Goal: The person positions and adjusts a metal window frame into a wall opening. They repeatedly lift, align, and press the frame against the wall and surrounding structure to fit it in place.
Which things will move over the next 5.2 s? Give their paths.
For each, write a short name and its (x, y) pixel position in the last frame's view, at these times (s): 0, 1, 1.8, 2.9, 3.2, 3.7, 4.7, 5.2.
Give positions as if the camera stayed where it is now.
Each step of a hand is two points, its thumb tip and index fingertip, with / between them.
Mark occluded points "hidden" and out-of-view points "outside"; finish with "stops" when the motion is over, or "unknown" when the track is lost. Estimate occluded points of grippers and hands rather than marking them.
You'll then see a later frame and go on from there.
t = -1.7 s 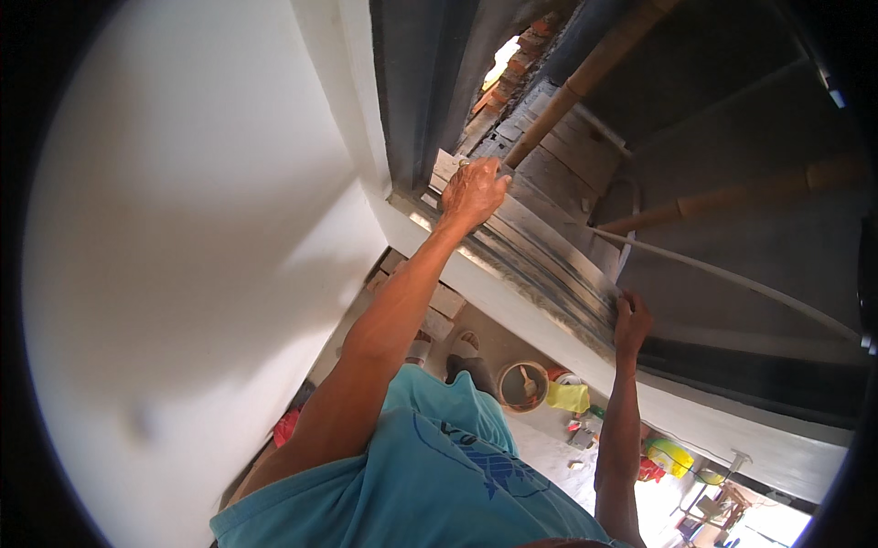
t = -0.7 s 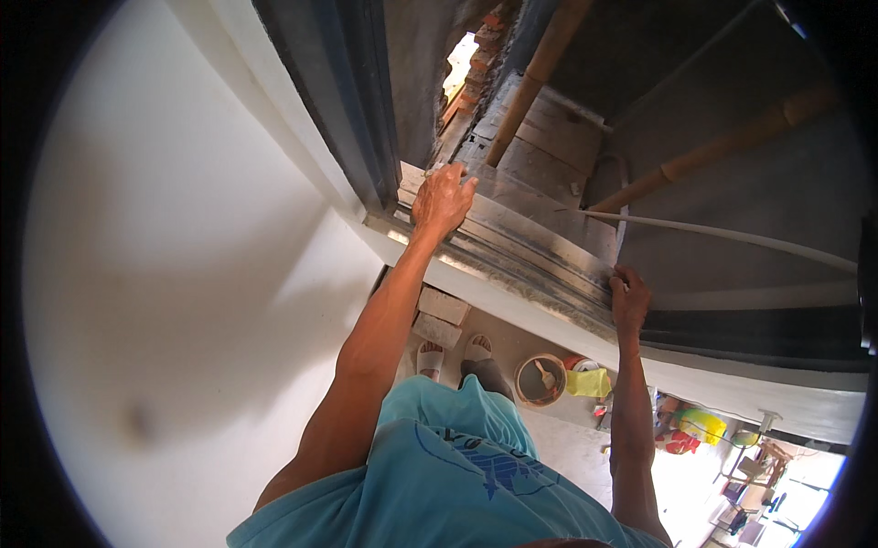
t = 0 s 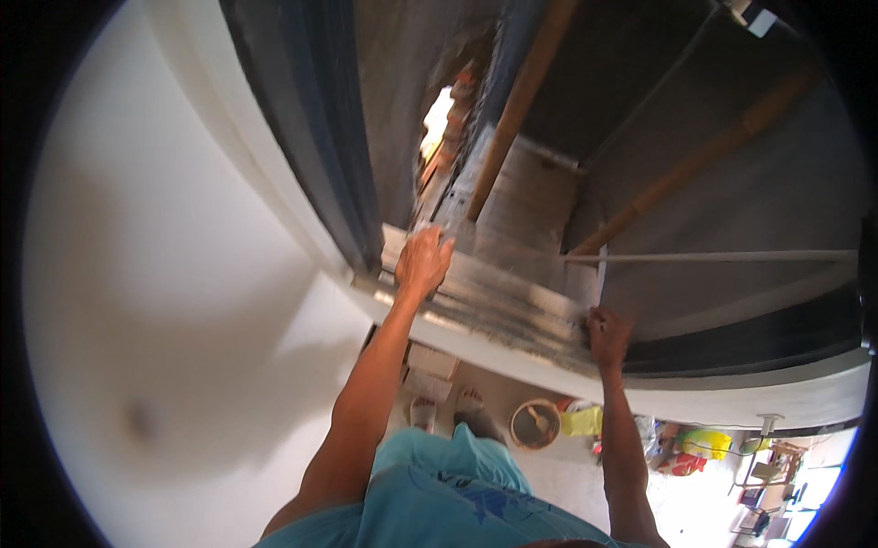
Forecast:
dark metal window frame: (494, 292) (510, 299) (512, 299) (511, 296) stops

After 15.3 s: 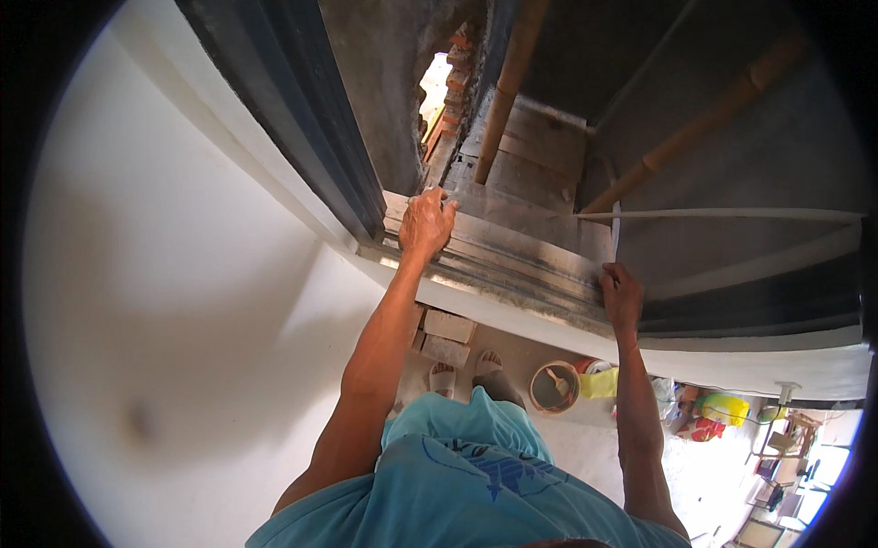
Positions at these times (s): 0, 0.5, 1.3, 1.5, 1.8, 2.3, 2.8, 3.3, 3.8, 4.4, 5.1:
left hand: (453, 203)/(442, 198) (452, 203)/(441, 198) (452, 204)/(442, 198) (452, 205)/(442, 198) (451, 204)/(441, 197) (451, 203)/(441, 198) (451, 203)/(440, 198) (452, 204)/(442, 198) (451, 205)/(441, 198) (457, 202)/(449, 192) (265, 138)/(197, 106)

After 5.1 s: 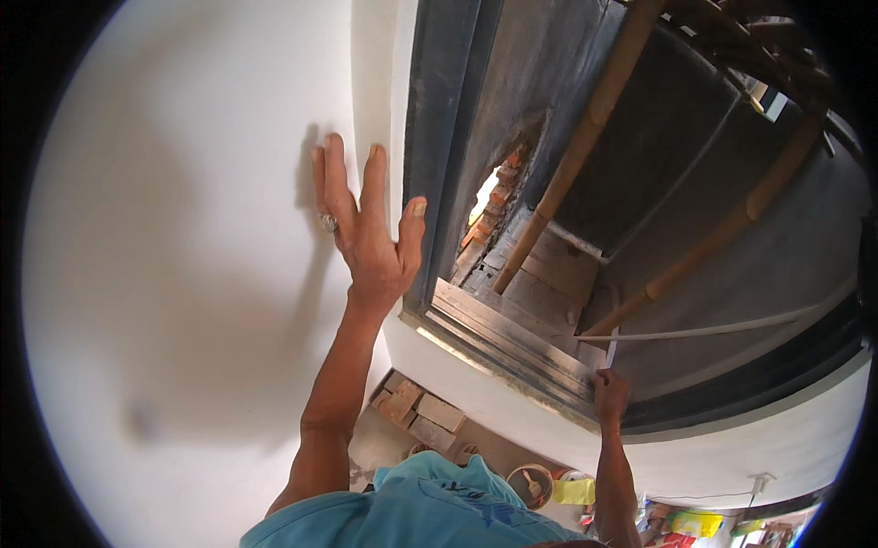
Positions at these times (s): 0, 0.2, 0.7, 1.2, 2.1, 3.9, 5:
left hand: (419, 199)/(388, 151) (451, 180)/(419, 121) (480, 132)/(446, 69) (463, 139)/(428, 83) (450, 164)/(419, 112) outside (445, 96)/(385, 32)

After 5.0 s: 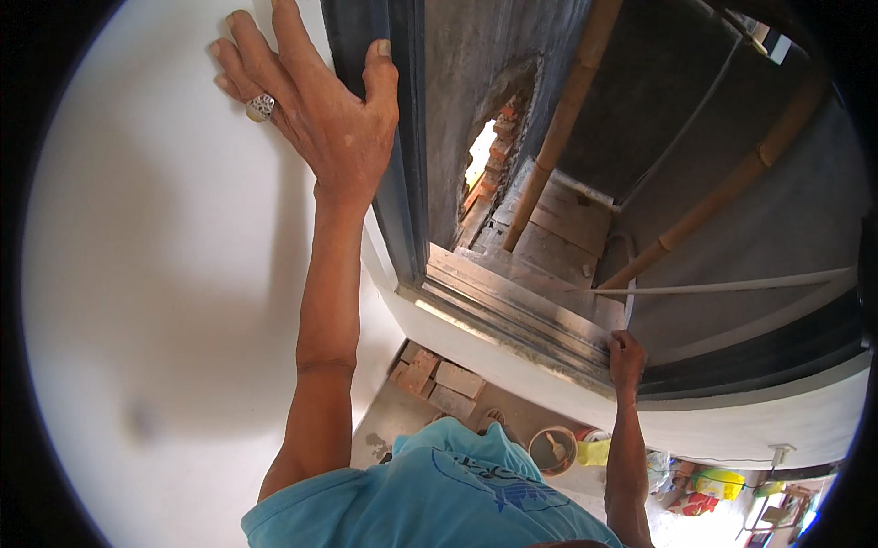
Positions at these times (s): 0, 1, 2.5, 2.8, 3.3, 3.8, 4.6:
left hand: (382, 53)/(290, 5) (390, 117)/(299, 82) (434, 311)/(447, 298) (445, 320)/(447, 317) (459, 323)/(452, 325) (479, 300)/(477, 290) (506, 274)/(495, 264)

